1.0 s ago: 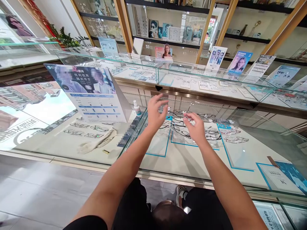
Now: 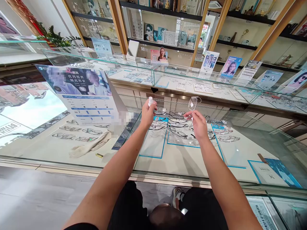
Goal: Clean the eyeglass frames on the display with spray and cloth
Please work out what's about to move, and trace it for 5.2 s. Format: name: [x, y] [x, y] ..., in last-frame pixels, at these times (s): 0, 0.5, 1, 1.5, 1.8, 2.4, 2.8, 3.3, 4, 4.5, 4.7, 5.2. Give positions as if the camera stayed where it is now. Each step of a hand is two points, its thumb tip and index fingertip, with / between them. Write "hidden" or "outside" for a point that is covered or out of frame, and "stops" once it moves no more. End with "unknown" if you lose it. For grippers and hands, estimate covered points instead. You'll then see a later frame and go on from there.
thin metal-framed eyeglasses: [192, 110] [181, 116] [175, 118] [185, 112] [186, 112] [189, 111] [188, 111] [189, 112] [191, 115] [194, 111] [194, 111] [188, 114]
small white spray bottle: [150, 105] [161, 115] [167, 118] [172, 121] [171, 121] [130, 109] stops
beige cleaning cloth: [92, 145] [92, 145] [92, 145] [92, 145] [92, 145] [92, 145] [92, 145] [92, 145] [106, 147] [168, 120] [174, 117] [175, 124]
left hand: [156, 101]/[156, 105] [155, 100]/[163, 119] [170, 112]/[169, 121] [175, 116]/[172, 125] [175, 116]/[171, 125] [133, 108]/[131, 106] [133, 109]/[129, 106] [137, 110]/[120, 101] [113, 131]/[110, 136] [168, 114]/[170, 111] [171, 113]/[175, 109] [171, 114]/[178, 116]
right hand: [192, 113]/[187, 116] [181, 118]/[177, 122] [176, 121]/[172, 125] [186, 114]/[181, 116] [187, 114]/[182, 116] [190, 113]/[186, 115] [190, 113]/[185, 115] [190, 114]/[187, 115] [190, 117]/[187, 118] [194, 113]/[190, 115] [195, 113]/[191, 115] [190, 118]/[189, 121]

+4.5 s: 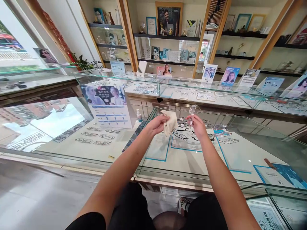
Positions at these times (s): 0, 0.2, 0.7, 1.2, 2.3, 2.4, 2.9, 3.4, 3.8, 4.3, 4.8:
thin metal-framed eyeglasses: [191, 114] [191, 114] [186, 117] [190, 116] [178, 121] [178, 121] [177, 122] [176, 125] stops
beige cleaning cloth: [169, 122] [175, 120] [176, 126] [180, 126] [173, 119] [173, 119] [173, 119] [176, 119] [174, 119] stops
left hand: [170, 118]/[171, 116] [172, 117]/[176, 113] [173, 118]/[179, 120] [177, 125]/[180, 124] [175, 118]/[173, 117] [174, 117]/[174, 117] [174, 116]/[174, 115] [177, 118]/[176, 121] [178, 120]/[176, 122] [174, 116]/[176, 122] [173, 115]/[175, 123]
right hand: [191, 116]/[189, 118] [192, 116]/[189, 118] [188, 119]/[187, 122] [191, 117]/[188, 119] [180, 122]/[177, 126] [180, 123]/[177, 126] [178, 124]/[174, 128] [177, 124]/[174, 129] [177, 124]/[174, 129] [177, 124]/[174, 129] [175, 126]/[173, 132]

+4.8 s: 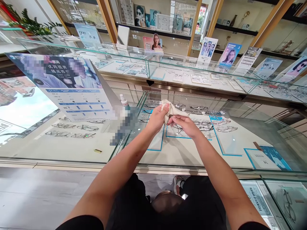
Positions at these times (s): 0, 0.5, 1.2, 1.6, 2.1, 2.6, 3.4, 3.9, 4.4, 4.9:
thin metal-framed eyeglasses: [171, 115] [173, 118] [171, 117] [171, 118] [171, 118] [182, 111] [182, 105] [180, 106] [182, 104] [189, 104]
beige cleaning cloth: [170, 110] [172, 109] [170, 110] [171, 109] [171, 109] [170, 107] [179, 120] [178, 120] [175, 116] [179, 118]
left hand: [170, 104]/[171, 113] [176, 109]/[174, 111] [173, 106]/[172, 110] [175, 109]/[174, 111] [175, 109]/[173, 110] [166, 99]/[171, 104] [179, 112]/[182, 119] [180, 114]/[183, 115] [183, 117]/[182, 116] [181, 115]/[183, 116]
right hand: [172, 118]/[169, 124] [173, 116]/[170, 122] [173, 117]/[170, 123] [173, 118]/[170, 122] [173, 117]/[170, 122] [183, 111]/[180, 115] [183, 109]/[178, 111] [180, 110]/[176, 111] [177, 113]/[175, 108] [183, 109]/[181, 106]

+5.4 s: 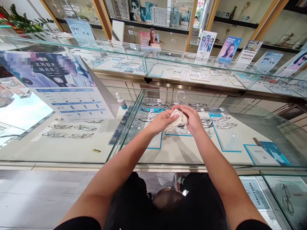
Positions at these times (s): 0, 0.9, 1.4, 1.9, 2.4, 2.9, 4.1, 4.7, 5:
left hand: [181, 116]/[180, 119] [182, 115]/[182, 115] [178, 112]/[181, 115] [180, 110]/[177, 116] [180, 119]/[183, 117] [177, 109]/[176, 119] [179, 112]/[177, 118] [180, 116]/[179, 117] [176, 110]/[178, 117]
right hand: [180, 107]/[175, 108] [178, 109]/[179, 110] [179, 108]/[180, 110] [177, 109]/[179, 110] [181, 108]/[182, 109] [177, 110]/[179, 111] stops

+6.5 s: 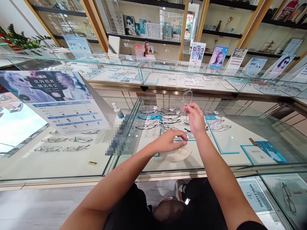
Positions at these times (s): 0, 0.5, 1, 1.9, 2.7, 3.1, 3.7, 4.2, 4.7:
thin metal-framed eyeglasses: [187, 103] [170, 116] [173, 118] [174, 85] [172, 67] [174, 64] [173, 66] [173, 64] [175, 63]
left hand: [187, 143]/[187, 143] [175, 124]/[168, 104] [176, 127]/[171, 112] [168, 91]/[156, 75] [165, 77]/[147, 53] [166, 77]/[145, 54] [168, 77]/[145, 54] [166, 75]/[147, 53] [164, 73]/[148, 54]
right hand: [188, 107]/[188, 109] [176, 120]/[178, 123] [179, 121]/[181, 124] [193, 96]/[193, 84] [190, 79]/[198, 62] [194, 77]/[201, 58] [192, 79]/[197, 61] [193, 77]/[201, 58] [194, 74]/[202, 57]

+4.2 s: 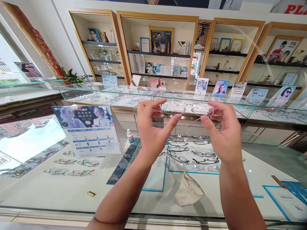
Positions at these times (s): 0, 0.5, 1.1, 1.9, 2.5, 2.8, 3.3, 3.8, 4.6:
thin metal-framed eyeglasses: [186, 108] [188, 107] [188, 108] [185, 107] [187, 107] [187, 107] [187, 106] [185, 109] [177, 140]
left hand: [180, 115]/[167, 102] [179, 114]/[168, 101] [178, 114]/[168, 100] [180, 115]/[166, 102] [177, 113]/[168, 100] [179, 115]/[166, 101] [179, 115]/[168, 101] [175, 115]/[164, 105] [173, 142]/[165, 133]
right hand: [202, 117]/[208, 103] [203, 116]/[208, 104] [204, 117]/[209, 104] [203, 117]/[204, 104] [202, 116]/[206, 102] [202, 116]/[205, 101] [202, 116]/[205, 103] [199, 118]/[204, 105] [193, 139]/[188, 136]

